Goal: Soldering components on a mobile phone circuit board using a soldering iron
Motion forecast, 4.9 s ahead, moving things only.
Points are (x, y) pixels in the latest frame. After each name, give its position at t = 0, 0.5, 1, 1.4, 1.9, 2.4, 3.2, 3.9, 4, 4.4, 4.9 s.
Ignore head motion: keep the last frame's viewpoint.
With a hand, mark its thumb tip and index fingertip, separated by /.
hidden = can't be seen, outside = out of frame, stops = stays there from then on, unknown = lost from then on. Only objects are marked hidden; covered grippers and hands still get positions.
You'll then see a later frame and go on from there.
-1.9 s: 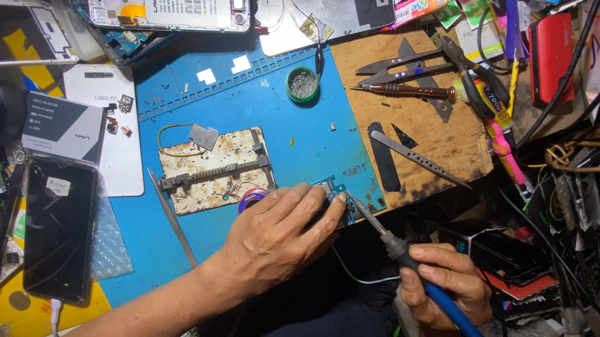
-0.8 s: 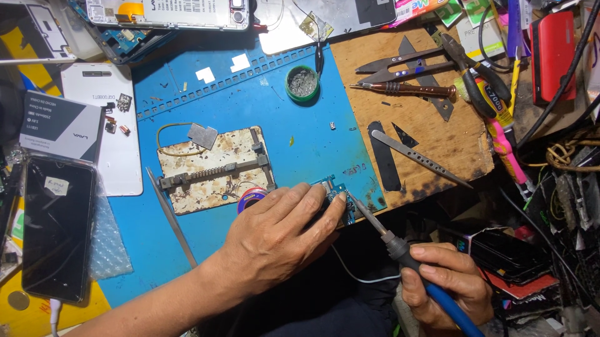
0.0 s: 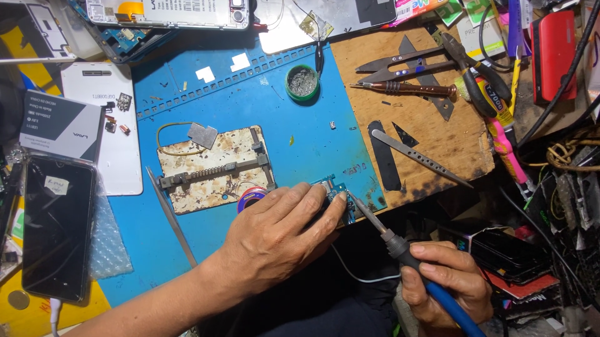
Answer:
blue-handled soldering iron: (411, 260) (411, 260) (411, 261) (412, 263) (454, 284) outside outside outside outside hidden hidden
blue phone circuit board: (332, 197) (332, 197) (331, 197) (330, 197) (334, 201) (348, 212) (337, 204) (346, 211) (350, 222) (361, 222) (356, 225)
left hand: (335, 222)/(343, 200) (335, 221)/(344, 199) (335, 220)/(343, 200) (336, 220)/(342, 200) (337, 225)/(346, 201) (344, 239)/(362, 201) (333, 229)/(353, 191) (350, 235)/(367, 203) (354, 240)/(371, 211) (362, 247)/(365, 211) (360, 253)/(354, 185)
right hand: (404, 269)/(430, 268) (404, 267)/(431, 268) (405, 269)/(430, 269) (406, 272)/(431, 271) (465, 299)/(488, 304) outside outside outside outside unknown

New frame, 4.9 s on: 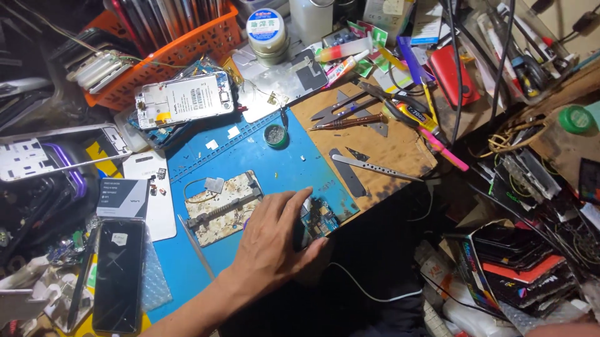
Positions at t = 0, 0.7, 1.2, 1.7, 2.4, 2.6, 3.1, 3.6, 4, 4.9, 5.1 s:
blue phone circuit board: (317, 217) (224, 142) (220, 142) (224, 146) (229, 159) (229, 160) (222, 154) (221, 161) (218, 162) (240, 171) (234, 172)
left hand: (325, 238)/(308, 189) (239, 171)/(189, 127) (209, 163)/(207, 156) (219, 161)/(217, 162) (242, 180)/(212, 139) (241, 177)/(213, 143) (213, 165)/(212, 147) (206, 161)/(205, 145) (238, 178)/(206, 143) (234, 173)/(256, 163) (232, 174)/(253, 166)
right hand: (572, 320)/(553, 307) (251, 150)/(255, 144) (235, 132)/(228, 123) (236, 136)/(226, 127) (235, 149)/(222, 141) (235, 150)/(221, 141) (235, 144)/(235, 136) (237, 148)/(240, 144) (225, 159)/(232, 158) (420, 134)/(429, 117) (431, 125)/(437, 109)

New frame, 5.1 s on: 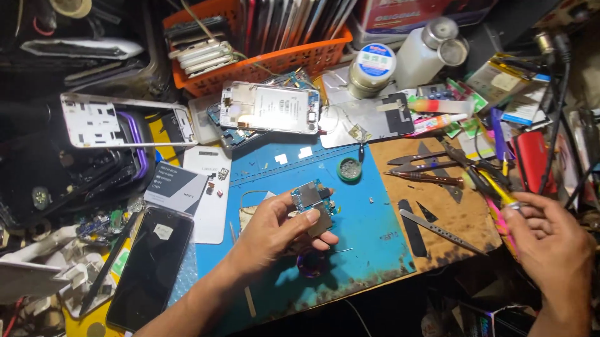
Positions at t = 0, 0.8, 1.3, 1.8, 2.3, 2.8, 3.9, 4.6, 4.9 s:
blue phone circuit board: (313, 207) (319, 211) (320, 212) (319, 216) (318, 214) (325, 210) (339, 218) stops
pink and yellow toothbrush: (502, 225) (501, 213) (513, 226) (364, 235) (371, 202) (363, 213) (371, 208) stops
left hand: (318, 211)/(331, 204) (321, 213)/(336, 196) (323, 218)/(333, 195) (323, 218)/(332, 206) (320, 215)/(330, 203) (320, 216)/(325, 178) (335, 235)/(326, 203) stops
right hand: (507, 209)/(517, 194) (505, 212)/(506, 208) (513, 231)/(512, 223) (373, 246)/(369, 228) (378, 218)/(376, 200) (331, 239)/(349, 206) (354, 240)/(358, 204) (356, 239)/(357, 209) (356, 244)/(357, 210)

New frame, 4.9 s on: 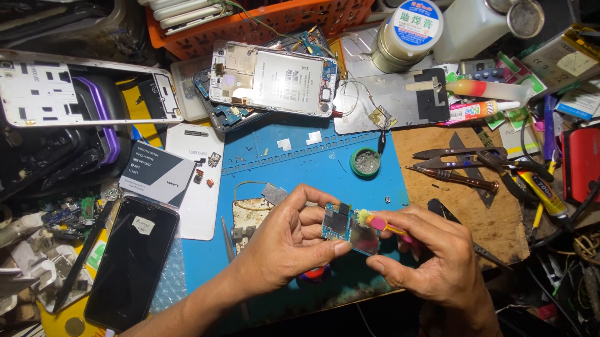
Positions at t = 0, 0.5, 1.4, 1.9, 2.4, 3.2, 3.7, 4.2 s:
blue phone circuit board: (350, 228) (354, 245) (352, 264) (347, 255) (347, 259) (367, 303) (365, 304) (365, 298)
pink and yellow toothbrush: (396, 231) (425, 254) (595, 45) outside outside outside outside outside
left hand: (345, 248)/(336, 210) (345, 251)/(348, 220) (346, 259)/(348, 236) (343, 255)/(345, 227) (343, 256)/(347, 235) (369, 297)/(374, 281) (368, 295)/(372, 279) (370, 289)/(372, 269)
right hand: (369, 260)/(373, 218) (423, 257)/(425, 239) outside/(592, 37) outside outside outside/(433, 329) (434, 328)/(430, 317) (448, 311)/(449, 300)

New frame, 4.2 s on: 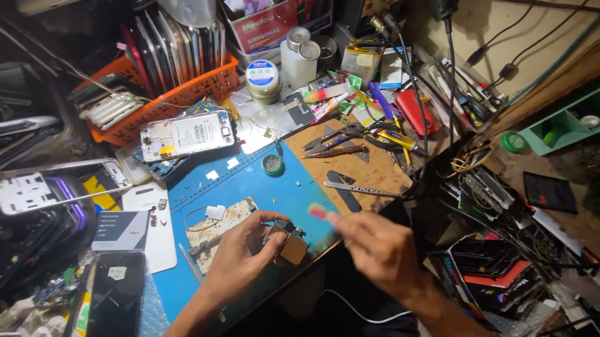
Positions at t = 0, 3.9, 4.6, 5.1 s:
blue phone circuit board: (288, 242) (191, 300) (231, 188) (195, 176)
pink and yellow toothbrush: (339, 223) (391, 175) stops
white tissue: hidden hidden (290, 195) (229, 185)
right hand: (347, 228)/(327, 212) outside/(196, 305) (304, 168)/(295, 152) (212, 162)/(217, 159)

